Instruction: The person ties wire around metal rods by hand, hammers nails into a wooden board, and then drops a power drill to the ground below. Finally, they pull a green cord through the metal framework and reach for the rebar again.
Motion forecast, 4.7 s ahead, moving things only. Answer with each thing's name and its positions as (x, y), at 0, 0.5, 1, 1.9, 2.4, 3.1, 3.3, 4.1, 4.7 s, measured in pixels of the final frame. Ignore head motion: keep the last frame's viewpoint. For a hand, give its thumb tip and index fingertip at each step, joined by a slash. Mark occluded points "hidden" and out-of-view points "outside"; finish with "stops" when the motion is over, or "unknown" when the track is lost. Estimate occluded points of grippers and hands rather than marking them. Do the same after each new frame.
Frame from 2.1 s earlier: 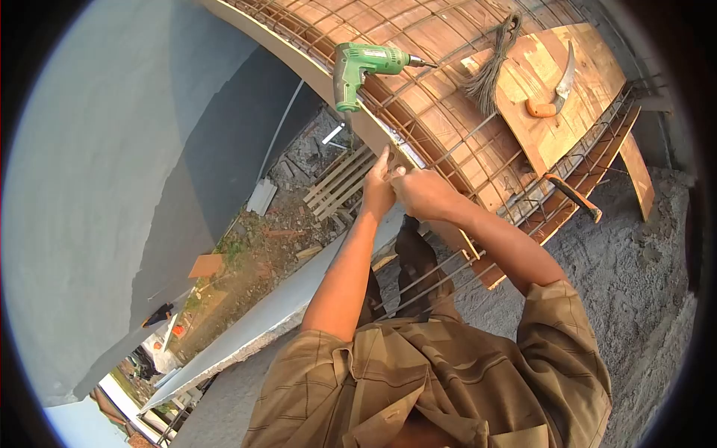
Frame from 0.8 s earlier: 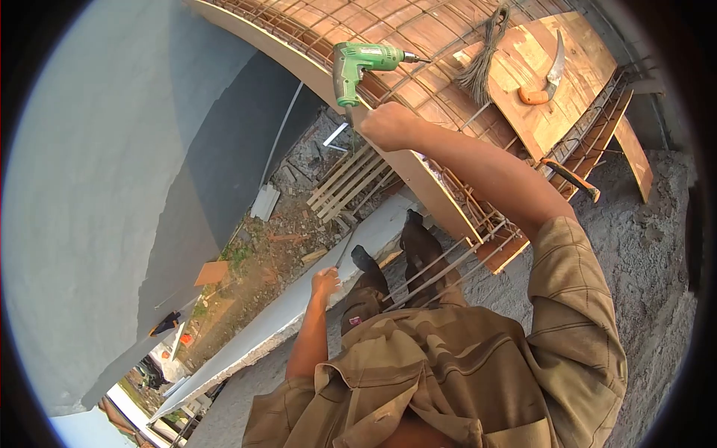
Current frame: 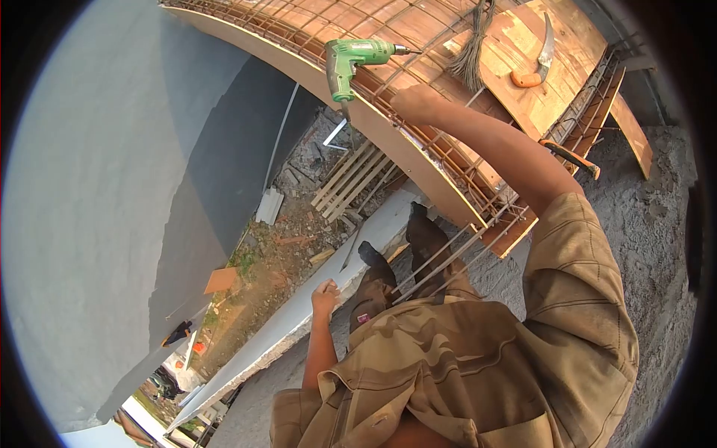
bundle of tie wire: (474, 47) (474, 47) (474, 47) (474, 47) (474, 47) (474, 47) (474, 47) (495, 36) (466, 175)
left hand: (332, 283)/(334, 281) (334, 280)/(335, 279) (377, 239)/(373, 234) (484, 224)/(482, 215) (481, 230)/(487, 218) (392, 268)/(389, 260) (395, 239)/(392, 229) (406, 125)/(402, 114) (456, 104)/(454, 88)
right hand: (394, 114)/(396, 111) (378, 127)/(377, 126) (369, 139)/(368, 140) (486, 279)/(490, 271) (480, 303)/(483, 295) (497, 252)/(493, 241) (505, 112)/(508, 105) (516, 123)/(513, 98) (496, 298)/(510, 262)

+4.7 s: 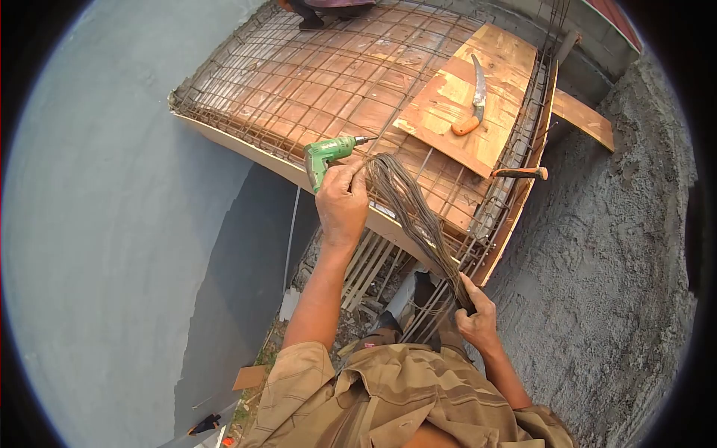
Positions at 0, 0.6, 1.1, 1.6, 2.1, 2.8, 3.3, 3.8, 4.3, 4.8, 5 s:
bundle of tie wire: (417, 222) (430, 230) (401, 237) (446, 198) (418, 119) stops
single strand of tie wire: hidden hidden (325, 199) (125, 244) (346, 291) (487, 371) (454, 308) (462, 319) (467, 311) (460, 331) (489, 314)
left hand: (363, 170)/(360, 161) (357, 199)/(357, 193) (307, 181)/(304, 173) (112, 243)/(111, 240) (342, 280)/(341, 280) (412, 333)/(409, 329) (362, 239)/(355, 246) (408, 321)/(404, 319) (389, 286)/(386, 289) (437, 332)/(433, 327) (450, 325)/(449, 321)
right hand: (465, 309)/(465, 274) (467, 315)/(468, 282) (466, 315)/(460, 283) (475, 265)/(474, 236) (342, 324)/(335, 292) (522, 396)/(528, 394) (499, 355)/(496, 347) (489, 342)/(487, 336) (511, 340)/(510, 335) (476, 336)/(474, 335) (498, 321)/(507, 311)

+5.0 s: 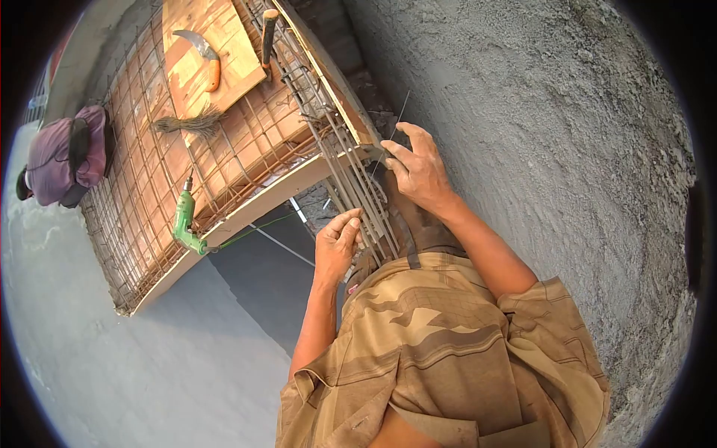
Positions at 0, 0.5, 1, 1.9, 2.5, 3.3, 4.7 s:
single strand of tie wire: (379, 164) (401, 149) (312, 93) (314, 105) (320, 117) hidden (317, 120)
left hand: (357, 219)/(360, 212) (389, 213)/(385, 204) (288, 112)/(286, 104) (300, 120)/(298, 110) (312, 136)/(313, 127) (312, 103)/(307, 106) (321, 122)/(322, 122)
right hand: (394, 159)/(387, 140) (423, 95)/(417, 78) (352, 84)/(336, 84) (333, 93)/(319, 98) (332, 106)/(325, 107) (331, 106)/(330, 107) (317, 115)/(319, 110)

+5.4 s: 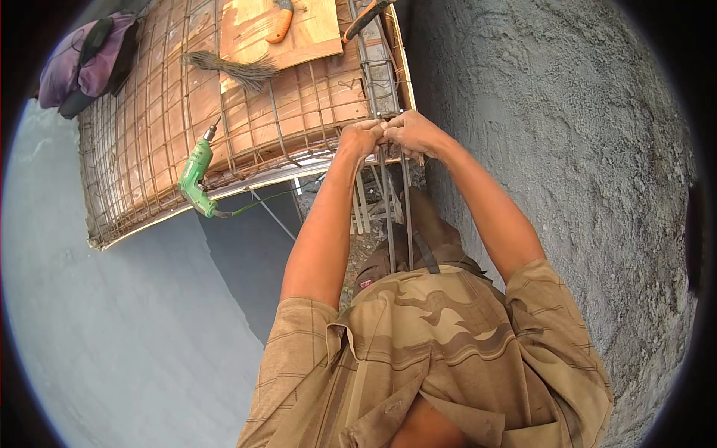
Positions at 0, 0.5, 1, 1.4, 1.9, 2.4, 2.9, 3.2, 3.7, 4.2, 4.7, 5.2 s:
single strand of tie wire: (382, 132) (392, 130) (397, 149) (437, 161) (431, 170) (406, 182) (408, 182) (469, 245) (422, 166) (416, 168) (402, 174) (394, 209)
left hand: (386, 124)/(387, 127) (384, 122)/(387, 125) (388, 127)/(378, 125) (421, 147)/(402, 137) (422, 154)/(403, 141) (426, 156)/(407, 142) (423, 153)/(401, 156) (423, 152)/(401, 154) (417, 150)/(398, 158) (418, 149)/(398, 153) (416, 168)/(406, 159) (379, 220)/(381, 226)
right hand: (386, 134)/(387, 142) (404, 131)/(398, 127) (414, 155)/(406, 150) (443, 165)/(436, 161) (428, 173)/(423, 169) (409, 186)/(407, 179) (410, 194)/(407, 186) (476, 188)/(470, 196) (442, 159)/(443, 171) (436, 162)/(432, 168) (417, 176)/(418, 182) (403, 188)/(398, 198)

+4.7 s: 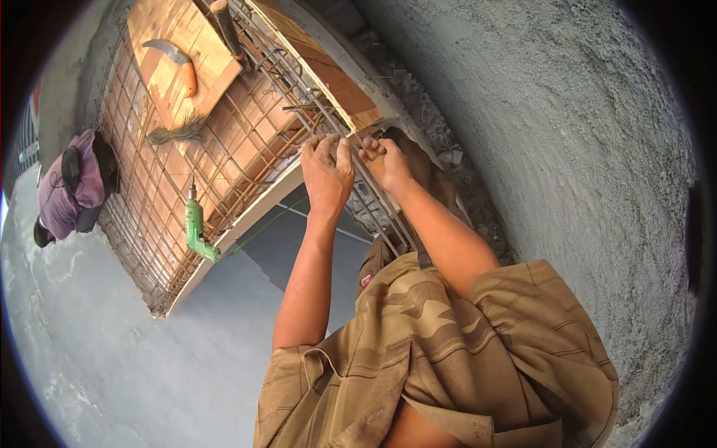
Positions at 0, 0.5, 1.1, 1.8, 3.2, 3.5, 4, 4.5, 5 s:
single strand of tie wire: (361, 146) (365, 187) (361, 172) (373, 123) (253, 176) (248, 180) (265, 155) (262, 149) (247, 132)
left hand: (343, 140)/(334, 135) (352, 206)/(360, 210) (356, 159)/(366, 159) (340, 152)/(347, 156) (242, 179)/(245, 178) (277, 183)/(266, 179) (291, 174)/(277, 178) (281, 171)/(276, 175) (263, 144)/(256, 141)
right hand: (380, 139)/(381, 146) (365, 161)/(366, 173) (355, 167)/(359, 173) (401, 109)/(398, 100) (258, 177)/(264, 179) (243, 176)/(252, 179) (249, 148)/(251, 150) (236, 139)/(240, 138) (233, 122)/(234, 119)

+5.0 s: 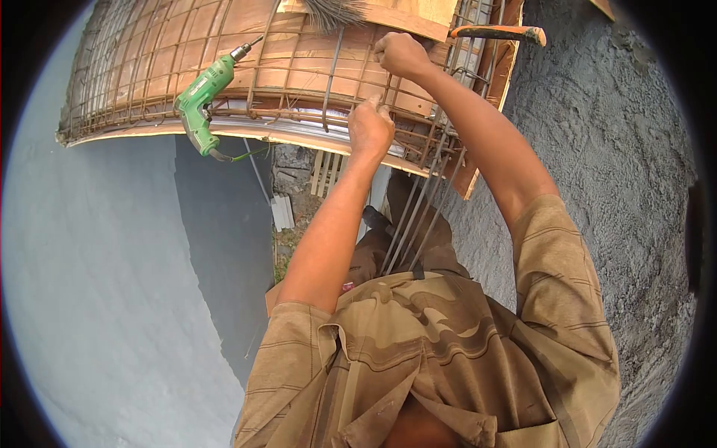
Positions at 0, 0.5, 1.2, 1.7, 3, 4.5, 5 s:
single strand of tie wire: (379, 81) (372, 67) (373, 68) (391, 82) (399, 105) (400, 130) (401, 136)
left hand: (384, 109)/(375, 96) (383, 88)/(383, 87) (382, 89)/(383, 86) (393, 90)/(390, 87) (392, 87)/(382, 93) (412, 173)/(401, 154) (404, 169)/(398, 156)
right hand: (379, 58)/(378, 55) (379, 50)/(380, 54) (371, 52)/(373, 54) (413, 84)/(405, 84) (411, 115)/(416, 110) (408, 116)/(405, 124) (407, 128)/(406, 133)

